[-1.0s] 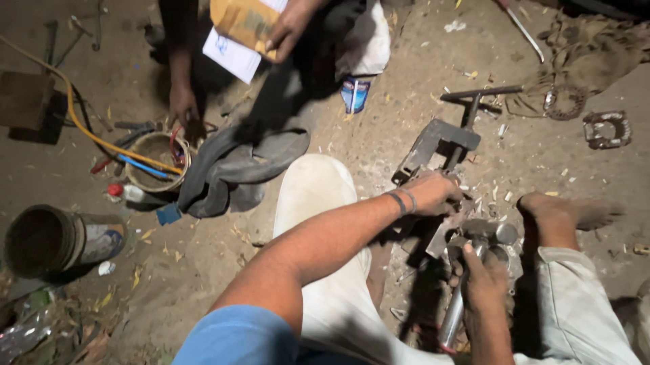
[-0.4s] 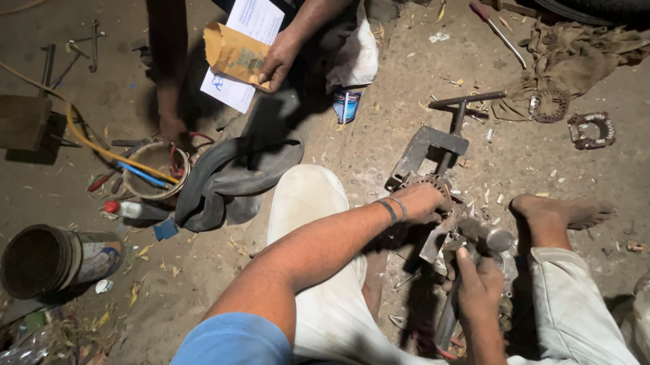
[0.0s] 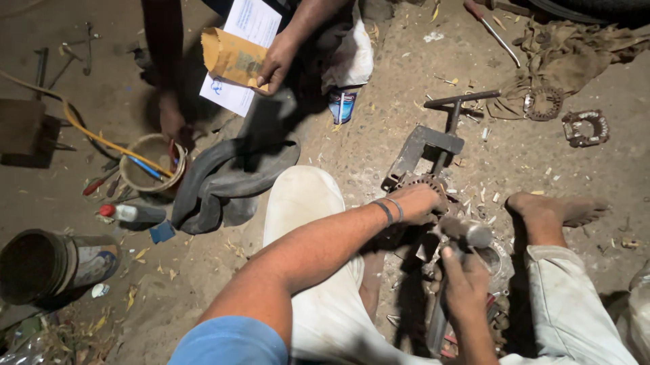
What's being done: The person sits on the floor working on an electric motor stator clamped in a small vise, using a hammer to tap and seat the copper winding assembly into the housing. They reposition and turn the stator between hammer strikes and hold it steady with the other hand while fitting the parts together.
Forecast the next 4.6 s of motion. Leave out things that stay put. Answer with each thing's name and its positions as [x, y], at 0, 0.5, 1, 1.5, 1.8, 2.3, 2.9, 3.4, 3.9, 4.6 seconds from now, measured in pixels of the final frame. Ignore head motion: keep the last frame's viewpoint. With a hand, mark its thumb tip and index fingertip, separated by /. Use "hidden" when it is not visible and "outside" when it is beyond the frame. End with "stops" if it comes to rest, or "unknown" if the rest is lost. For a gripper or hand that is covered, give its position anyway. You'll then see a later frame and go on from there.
metal-handled hammer: [454, 264] [460, 263] [445, 255] [439, 257] [439, 256] [461, 273] [466, 271] [463, 271] [458, 267] [454, 267]
round slotted motor stator with copper winding: [422, 193] [423, 194] [424, 192] [423, 192] [424, 192] [416, 196] [417, 206] [416, 207] [419, 201] [418, 201]
left hand: [431, 219]/[443, 211] [430, 219]/[439, 212] [428, 219]/[439, 213] [424, 219]/[433, 214] [424, 218]/[432, 213] [418, 215]/[431, 213] [421, 228]/[432, 221] [425, 230]/[432, 224] [437, 225]/[445, 212] [432, 222]/[441, 211]
right hand: [445, 251]/[442, 255] [451, 245]/[441, 259] [442, 239]/[432, 255] [437, 239]/[432, 251] [432, 239]/[430, 253] [457, 247]/[454, 251] [459, 251]/[454, 253] [457, 250]/[453, 253] [457, 245]/[452, 245] [450, 243]/[444, 248]

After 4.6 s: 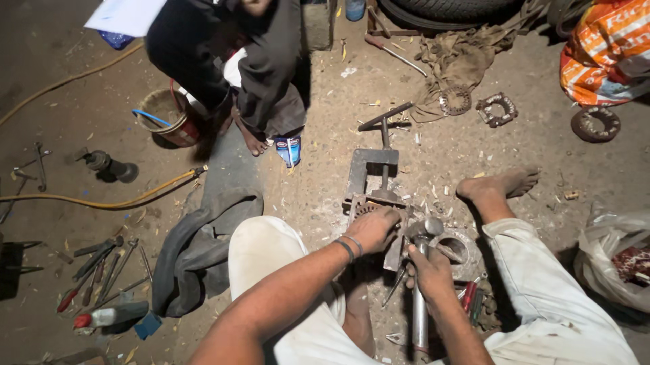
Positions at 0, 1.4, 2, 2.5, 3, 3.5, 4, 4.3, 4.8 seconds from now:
metal-handled hammer: [420, 268] [423, 261] [419, 254] [434, 244] stops
left hand: [390, 233]/[395, 220] [394, 247]/[397, 210] [383, 254]/[389, 202] [384, 244]/[389, 198] [380, 248]/[386, 202] [384, 252]/[389, 203] [381, 243]/[384, 193] [382, 246]/[385, 199] [387, 252]/[383, 199]
right hand: [410, 247]/[408, 253] [416, 256]/[416, 245] [427, 262]/[428, 256] [386, 245]/[401, 241] [385, 218]/[395, 212] [385, 223]/[395, 224] [404, 205]/[388, 210] [405, 205]/[394, 214] [388, 204]/[387, 215]

